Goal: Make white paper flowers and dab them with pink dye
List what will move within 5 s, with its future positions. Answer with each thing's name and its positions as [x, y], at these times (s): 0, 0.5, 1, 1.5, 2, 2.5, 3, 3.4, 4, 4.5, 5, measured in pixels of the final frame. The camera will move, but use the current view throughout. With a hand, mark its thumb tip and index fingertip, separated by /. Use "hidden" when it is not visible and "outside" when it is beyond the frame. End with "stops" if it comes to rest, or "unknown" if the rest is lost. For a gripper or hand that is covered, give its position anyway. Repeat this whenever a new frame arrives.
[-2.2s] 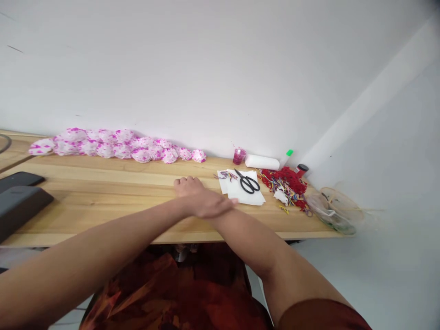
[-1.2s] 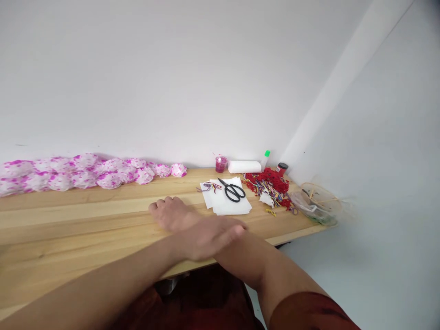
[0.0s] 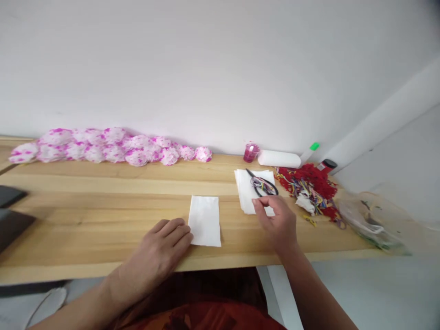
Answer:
white tissue paper sheet: [205, 221] [192, 234] [192, 242] [191, 247] stops
left hand: [189, 245]/[196, 241] [171, 276]/[180, 253] [176, 275]/[185, 265] [175, 277]/[183, 272] [174, 277]/[181, 273] [175, 276]/[179, 274] [174, 278]/[176, 277] [178, 275]/[175, 276] [178, 271]/[172, 278] [177, 273]/[180, 276] [177, 272]/[181, 272]
right hand: [257, 201]/[256, 204] [202, 274]/[202, 259] [205, 272]/[202, 269] [208, 273]/[204, 278] [208, 273]/[203, 275] [207, 275]/[204, 277] [208, 274]/[206, 278] [210, 273]/[208, 279] [210, 270]/[211, 278] [210, 270]/[206, 276] [209, 271]/[207, 275]

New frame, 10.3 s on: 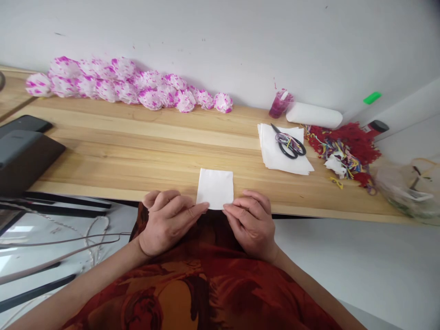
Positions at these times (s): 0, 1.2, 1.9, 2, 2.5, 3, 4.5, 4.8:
left hand: [197, 209]/[206, 205] [199, 209]/[198, 212] [196, 210]/[206, 204] [196, 210]/[206, 206] [197, 211]/[203, 209] [198, 211]/[200, 212] [199, 210]/[199, 211] [198, 209]/[206, 204]
right hand: [230, 210]/[226, 208] [232, 210]/[232, 216] [232, 211]/[226, 209] [232, 211]/[226, 211] [232, 212]/[229, 214] [232, 211]/[231, 216] [232, 211]/[232, 215] [232, 211]/[228, 207]

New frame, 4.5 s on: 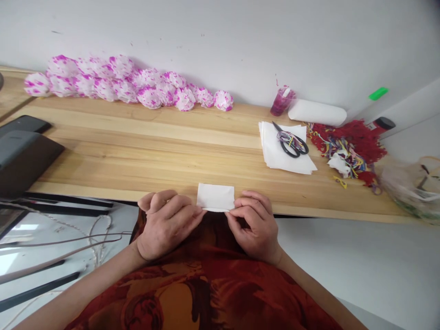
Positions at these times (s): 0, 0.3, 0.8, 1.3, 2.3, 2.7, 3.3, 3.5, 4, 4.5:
white tissue paper sheet: [216, 198] [216, 198] [216, 200] [216, 202] [216, 205] [215, 204] [216, 203] [216, 203] [217, 210] [217, 209]
left hand: [199, 210]/[199, 211] [198, 210]/[206, 205] [197, 210]/[204, 211] [197, 211]/[199, 212] [198, 212]/[206, 214] [197, 212]/[201, 212] [198, 211]/[205, 205] [197, 212]/[206, 205] [199, 212]/[204, 210] [199, 211]/[202, 211]

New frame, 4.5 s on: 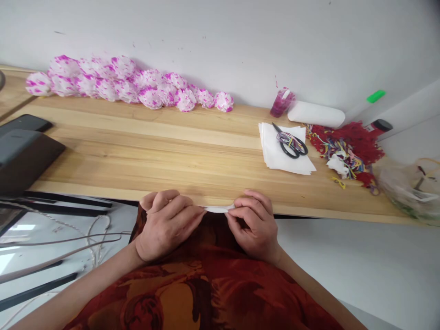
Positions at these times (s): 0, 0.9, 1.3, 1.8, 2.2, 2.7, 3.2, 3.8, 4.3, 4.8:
left hand: [199, 211]/[203, 210] [197, 210]/[205, 209] [195, 211]/[207, 206] [198, 211]/[206, 210] [200, 210]/[202, 210] [201, 208]/[201, 210] [198, 209]/[209, 203] [198, 209]/[208, 203] [199, 209]/[209, 205] [202, 210]/[206, 207]

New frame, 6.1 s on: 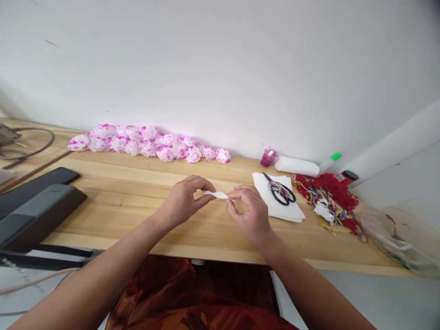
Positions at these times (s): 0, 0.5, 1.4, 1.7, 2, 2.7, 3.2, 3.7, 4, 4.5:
white tissue paper sheet: [218, 194] [221, 170] [219, 174] stops
left hand: [213, 194]/[213, 192] [220, 170]/[220, 169] [218, 176]/[220, 169] [218, 176]/[219, 167] [219, 179]/[221, 166] [217, 176]/[221, 169] [217, 177]/[218, 173] stops
right hand: [233, 199]/[229, 200] [232, 176]/[230, 177] [231, 181]/[230, 179] stops

